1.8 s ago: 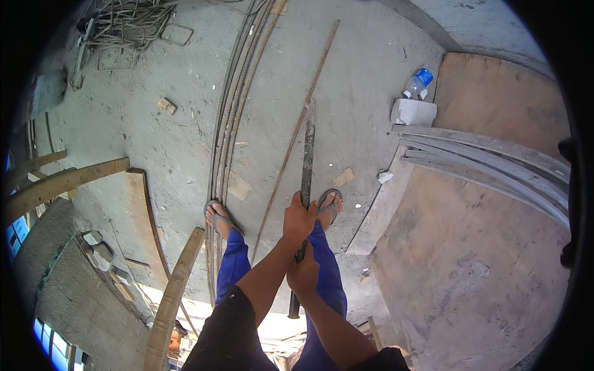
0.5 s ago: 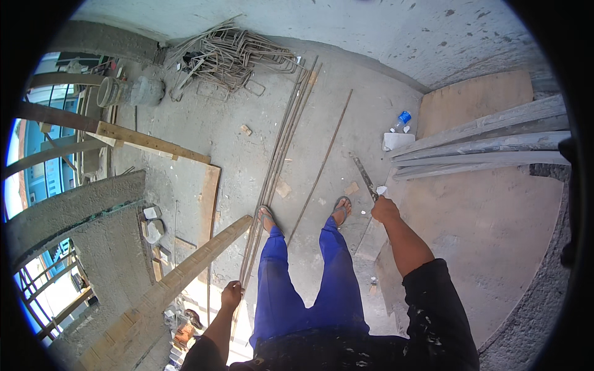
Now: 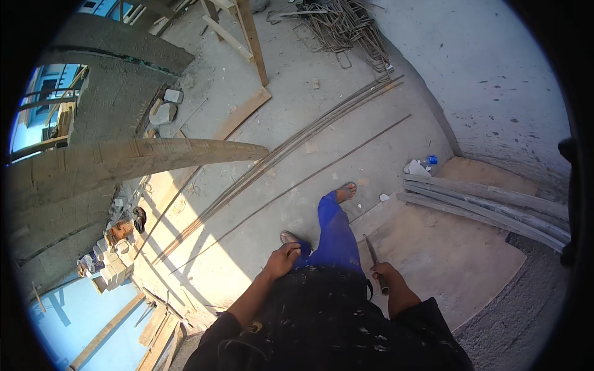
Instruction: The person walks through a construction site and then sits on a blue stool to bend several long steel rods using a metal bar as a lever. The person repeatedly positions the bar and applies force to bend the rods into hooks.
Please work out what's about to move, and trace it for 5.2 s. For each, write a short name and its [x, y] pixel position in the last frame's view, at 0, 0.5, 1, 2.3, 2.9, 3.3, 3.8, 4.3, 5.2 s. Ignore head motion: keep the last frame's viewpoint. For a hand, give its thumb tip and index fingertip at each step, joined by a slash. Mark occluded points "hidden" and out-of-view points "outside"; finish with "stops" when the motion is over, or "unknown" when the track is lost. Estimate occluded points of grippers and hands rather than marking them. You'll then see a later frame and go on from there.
long dark metal pipe: [376, 264] hidden hidden hidden hidden hidden hidden [312, 116] [256, 211]
left hand: [299, 250]/[297, 245] [253, 303]/[254, 301] [272, 305]/[277, 302] [233, 222]/[237, 215] [222, 267]/[220, 259] [239, 284]/[234, 279] [223, 314]/[236, 305] [253, 269]/[257, 263] [300, 303]/[308, 300]
right hand: [370, 268]/[371, 273] [354, 259]/[361, 261] [326, 250]/[334, 249] [210, 198]/[216, 190] [205, 275]/[207, 266] [224, 297]/[224, 288] [235, 228]/[238, 221] [310, 135]/[312, 131] [226, 244]/[228, 240]

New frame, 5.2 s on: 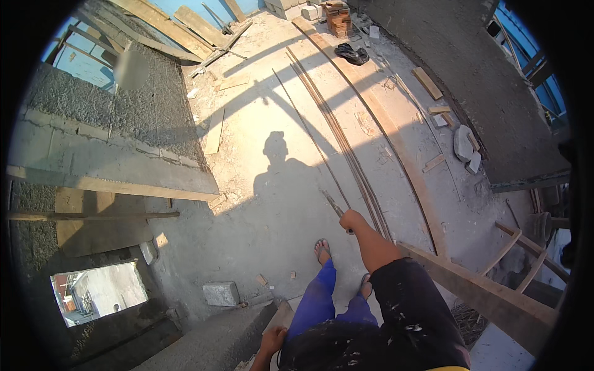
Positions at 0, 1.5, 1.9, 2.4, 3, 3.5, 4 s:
long dark metal pipe: [338, 211] [324, 215] stops
left hand: [285, 329]/[284, 330] [338, 283]/[336, 279] [401, 307]/[401, 299] [388, 325]/[389, 318] [320, 270]/[320, 265] [248, 272]/[246, 268] [237, 284]/[232, 279]
right hand: [344, 225]/[345, 226] [357, 340]/[356, 339] [360, 358]/[358, 357] [443, 329]/[444, 327] [368, 178]/[375, 170] [209, 247]/[216, 237] [256, 247]/[262, 241]

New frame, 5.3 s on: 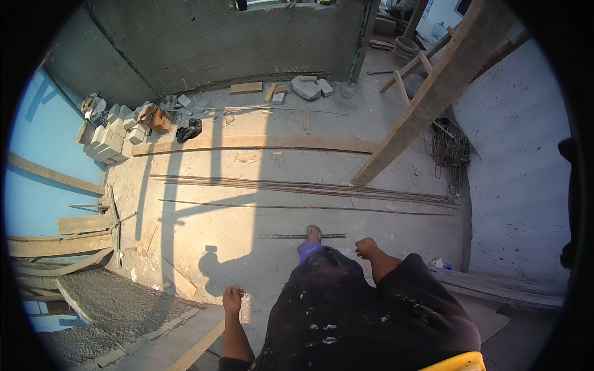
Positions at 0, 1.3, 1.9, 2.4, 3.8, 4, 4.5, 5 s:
left hand: [238, 287]/[240, 288] [252, 160]/[252, 165] [329, 107]/[329, 110] [349, 83]/[348, 86] [383, 64]/[380, 67] [387, 65]/[384, 69] [383, 85]/[381, 89] [376, 89]/[374, 91]
right hand: [355, 247]/[355, 250] [364, 169]/[363, 172] [370, 161]/[369, 163] [390, 138]/[393, 142] [417, 51]/[418, 52] [417, 51]/[418, 52] [419, 59]/[421, 61] [423, 61]/[424, 62]

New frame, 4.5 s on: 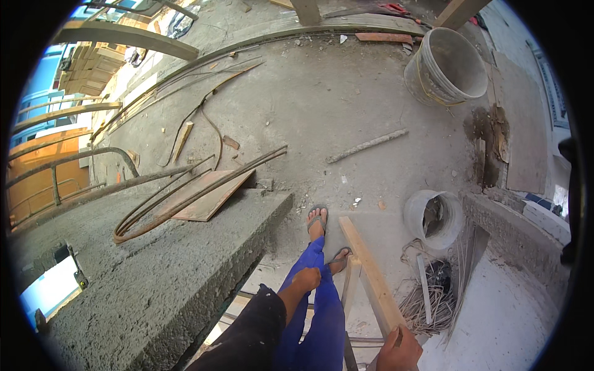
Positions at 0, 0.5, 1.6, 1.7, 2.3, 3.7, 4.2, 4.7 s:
short cement-crusted metal bar: [368, 146] [368, 146] [380, 173] [381, 172] [362, 198] outside outside outside
left hand: [318, 274]/[315, 275] [329, 225]/[327, 222] [354, 208]/[348, 201] [354, 207]/[348, 201] [336, 235]/[336, 230] outside outside outside
right hand: [396, 329]/[401, 329] [399, 341]/[398, 345] [395, 328]/[400, 327] [395, 328]/[400, 327] [389, 327]/[396, 325] [369, 312]/[381, 299] [260, 369]/[254, 366] [289, 344]/[293, 335]

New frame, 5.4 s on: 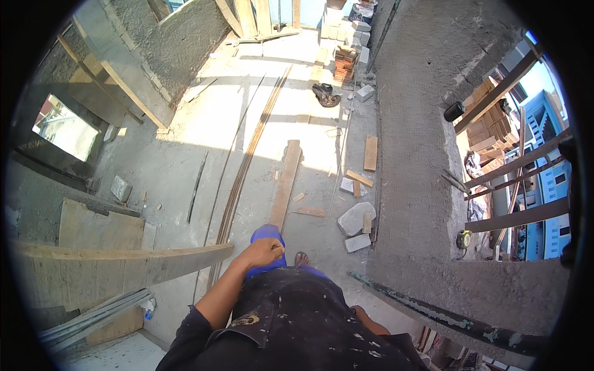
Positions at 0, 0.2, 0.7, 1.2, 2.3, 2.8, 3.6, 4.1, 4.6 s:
short cement-crusted metal bar: [345, 279] [346, 273] hidden hidden hidden hidden [180, 172] stops
left hand: [282, 250]/[278, 251] [272, 224]/[270, 227] [193, 176]/[196, 180] [190, 145]/[193, 149] [191, 147]/[194, 149] [192, 113]/[200, 116] [190, 83]/[204, 85] stops
right hand: [342, 313]/[346, 313] [338, 278]/[345, 281] [306, 228]/[314, 236] [296, 164]/[306, 169] [202, 81]/[207, 78] [168, 96]/[167, 90] [173, 160]/[171, 166] [198, 160]/[196, 163] [205, 153]/[201, 156]

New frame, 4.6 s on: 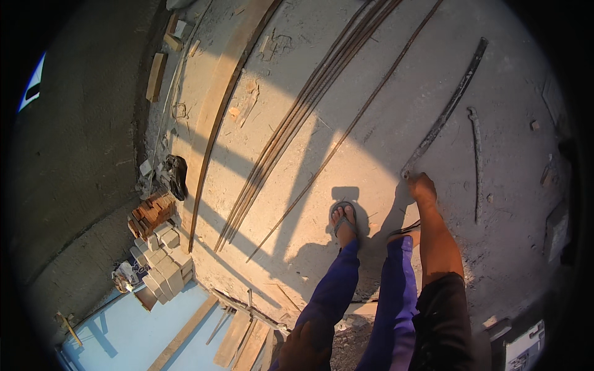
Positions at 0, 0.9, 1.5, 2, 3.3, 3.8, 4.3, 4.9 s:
long dark metal pipe: [451, 107] [457, 174] [481, 316] hidden hidden hidden hidden hidden
left hand: [332, 350]/[307, 322] [328, 344]/[305, 315] [287, 325]/[285, 295] [274, 319]/[271, 301] unknown
right hand: [409, 176]/[421, 177] [396, 259]/[404, 258] [489, 307]/[479, 320] [510, 325]/[500, 335] unknown

